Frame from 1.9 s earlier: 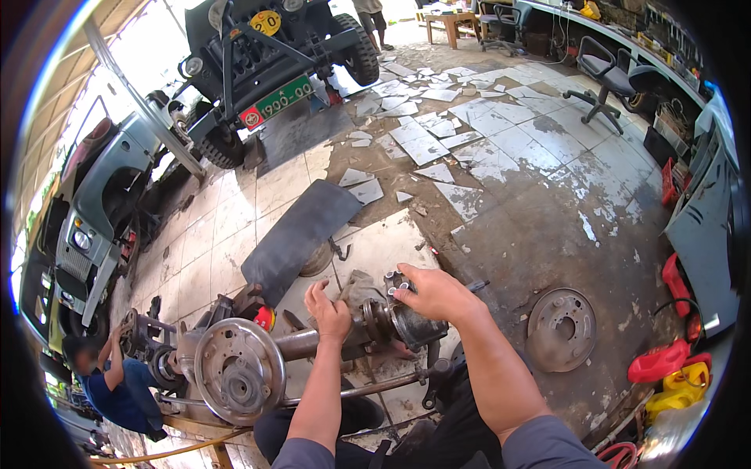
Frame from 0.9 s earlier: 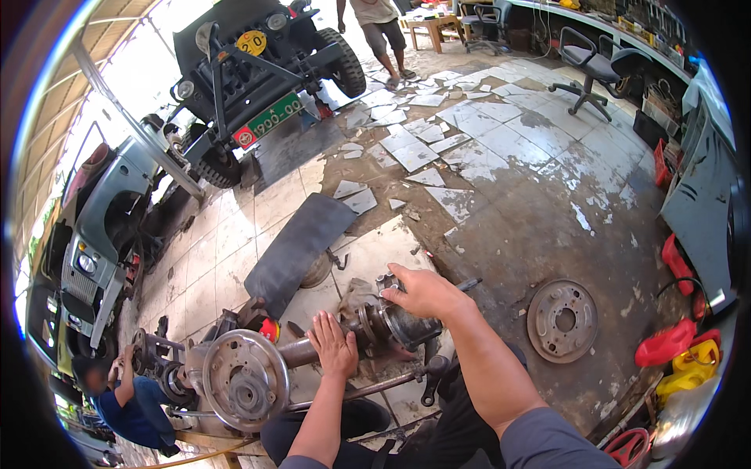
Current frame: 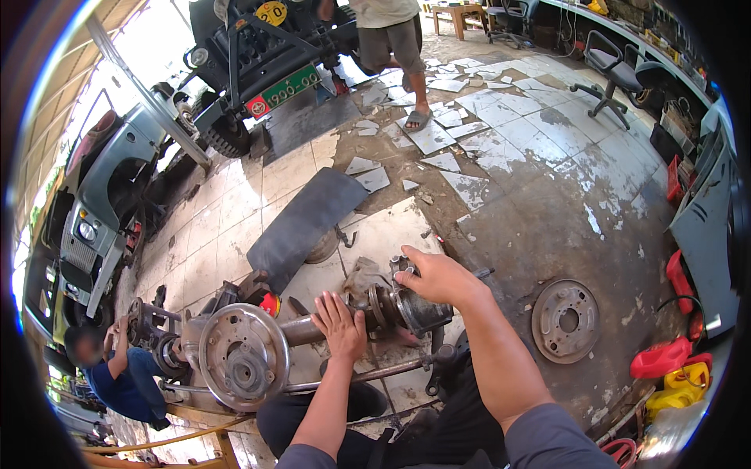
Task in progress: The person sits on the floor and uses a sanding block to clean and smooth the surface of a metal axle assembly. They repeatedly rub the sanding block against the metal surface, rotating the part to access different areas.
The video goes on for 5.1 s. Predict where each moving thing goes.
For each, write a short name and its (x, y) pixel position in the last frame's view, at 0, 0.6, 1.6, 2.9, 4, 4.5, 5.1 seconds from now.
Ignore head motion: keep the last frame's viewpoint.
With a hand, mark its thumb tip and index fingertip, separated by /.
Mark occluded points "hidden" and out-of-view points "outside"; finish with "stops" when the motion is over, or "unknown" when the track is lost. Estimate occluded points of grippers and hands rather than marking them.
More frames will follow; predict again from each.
left hand: (361, 312)/(333, 294) (363, 319)/(337, 301) (340, 301)/(337, 292) (352, 298)/(348, 291) (362, 294)/(358, 287) (356, 294)/(351, 289) (357, 298)/(351, 289)
right hand: (400, 277)/(409, 251) (400, 276)/(410, 250) (398, 282)/(404, 261) (402, 291)/(409, 266) (401, 285)/(418, 273) stops

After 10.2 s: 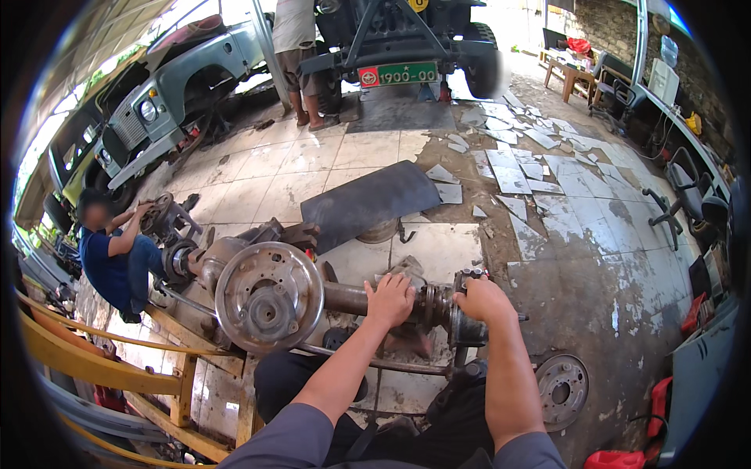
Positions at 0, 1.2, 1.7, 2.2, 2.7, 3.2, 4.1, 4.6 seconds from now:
reddish-brown sandpaper sheet: (392, 283) (395, 282) (396, 284) (395, 285) (393, 292) (395, 299) (389, 291) (388, 286)
left hand: (412, 292)/(407, 280) (412, 289)/(408, 279) (414, 293)/(409, 278) (416, 297)/(410, 279) (415, 310)/(406, 287) (420, 319)/(406, 292) (408, 312)/(404, 288) (403, 323)/(401, 278)
right hand: (455, 297)/(468, 292) (455, 298)/(468, 292) (454, 297)/(467, 293) (455, 297)/(469, 294) (455, 298)/(468, 294) (455, 297)/(469, 293) (455, 298)/(469, 290) (470, 286)/(483, 279)

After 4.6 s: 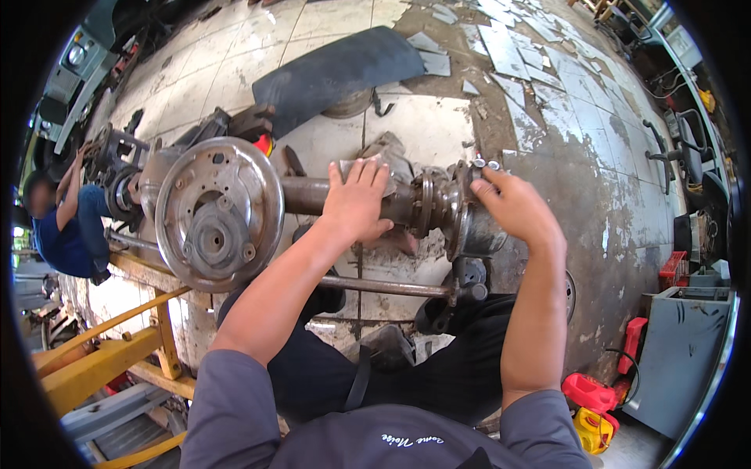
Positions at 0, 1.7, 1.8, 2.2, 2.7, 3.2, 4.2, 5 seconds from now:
reddish-brown sandpaper sheet: (364, 176) (375, 180) (365, 177) (361, 176) (388, 187) (369, 178) (383, 183) (365, 174)
left hand: (386, 223)/(380, 164) (382, 233)/(388, 174) (377, 230)/(383, 171) (373, 226)/(378, 168) (370, 231)/(386, 171) (371, 225)/(385, 170) (382, 225)/(383, 171) (376, 221)/(373, 167)
right hand: (478, 183)/(490, 173) (464, 198)/(481, 170) (464, 198)/(481, 170) (463, 196)/(479, 167) (461, 196)/(477, 168) (458, 198)/(475, 169) stops

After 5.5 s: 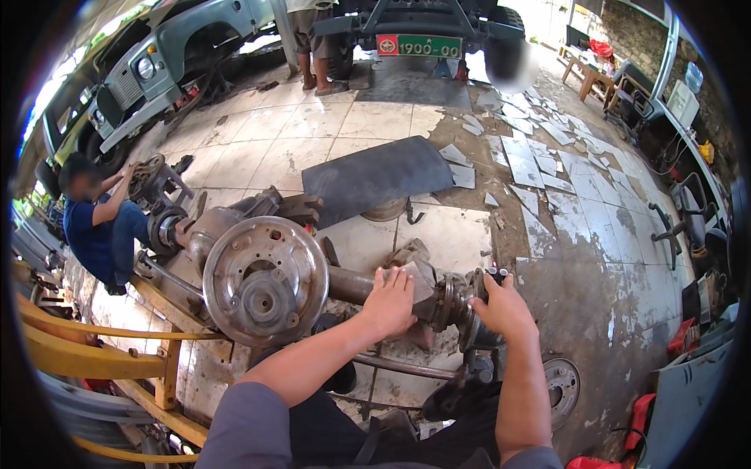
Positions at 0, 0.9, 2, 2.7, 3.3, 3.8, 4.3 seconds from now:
left hand: (410, 316)/(406, 273) (406, 322)/(409, 272) (403, 318)/(407, 270) (397, 308)/(406, 265) unknown

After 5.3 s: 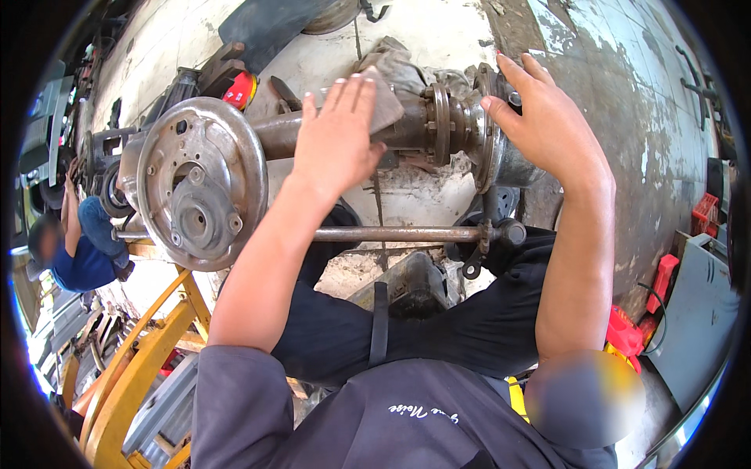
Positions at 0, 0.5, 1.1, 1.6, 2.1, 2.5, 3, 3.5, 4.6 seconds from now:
reddish-brown sandpaper sheet: (371, 103) (382, 115) (372, 117) (365, 107) (387, 122) (402, 54) (499, 43) (541, 94) (602, 94)
dark flat metal blade: (285, 95) (285, 95) (285, 95) (285, 95) (285, 95) (285, 95) (285, 95) (299, 112) (297, 85)
left hand: (376, 148)/(367, 81) (378, 160)/(372, 89) (374, 164)/(366, 92) (376, 157)/(366, 87) (388, 153)/(381, 97) (390, 59)/(396, 49) (335, 78)/(333, 79) (294, 91)/(294, 92) (306, 99)/(297, 108)
right hand: (494, 100)/(509, 62) (489, 106)/(506, 60) (497, 95)/(504, 58) (495, 97)/(501, 61) (499, 100)/(504, 62) (476, 73)/(479, 33) (526, 66)/(524, 56) (582, 132)/(589, 115) (630, 136)/(634, 121)

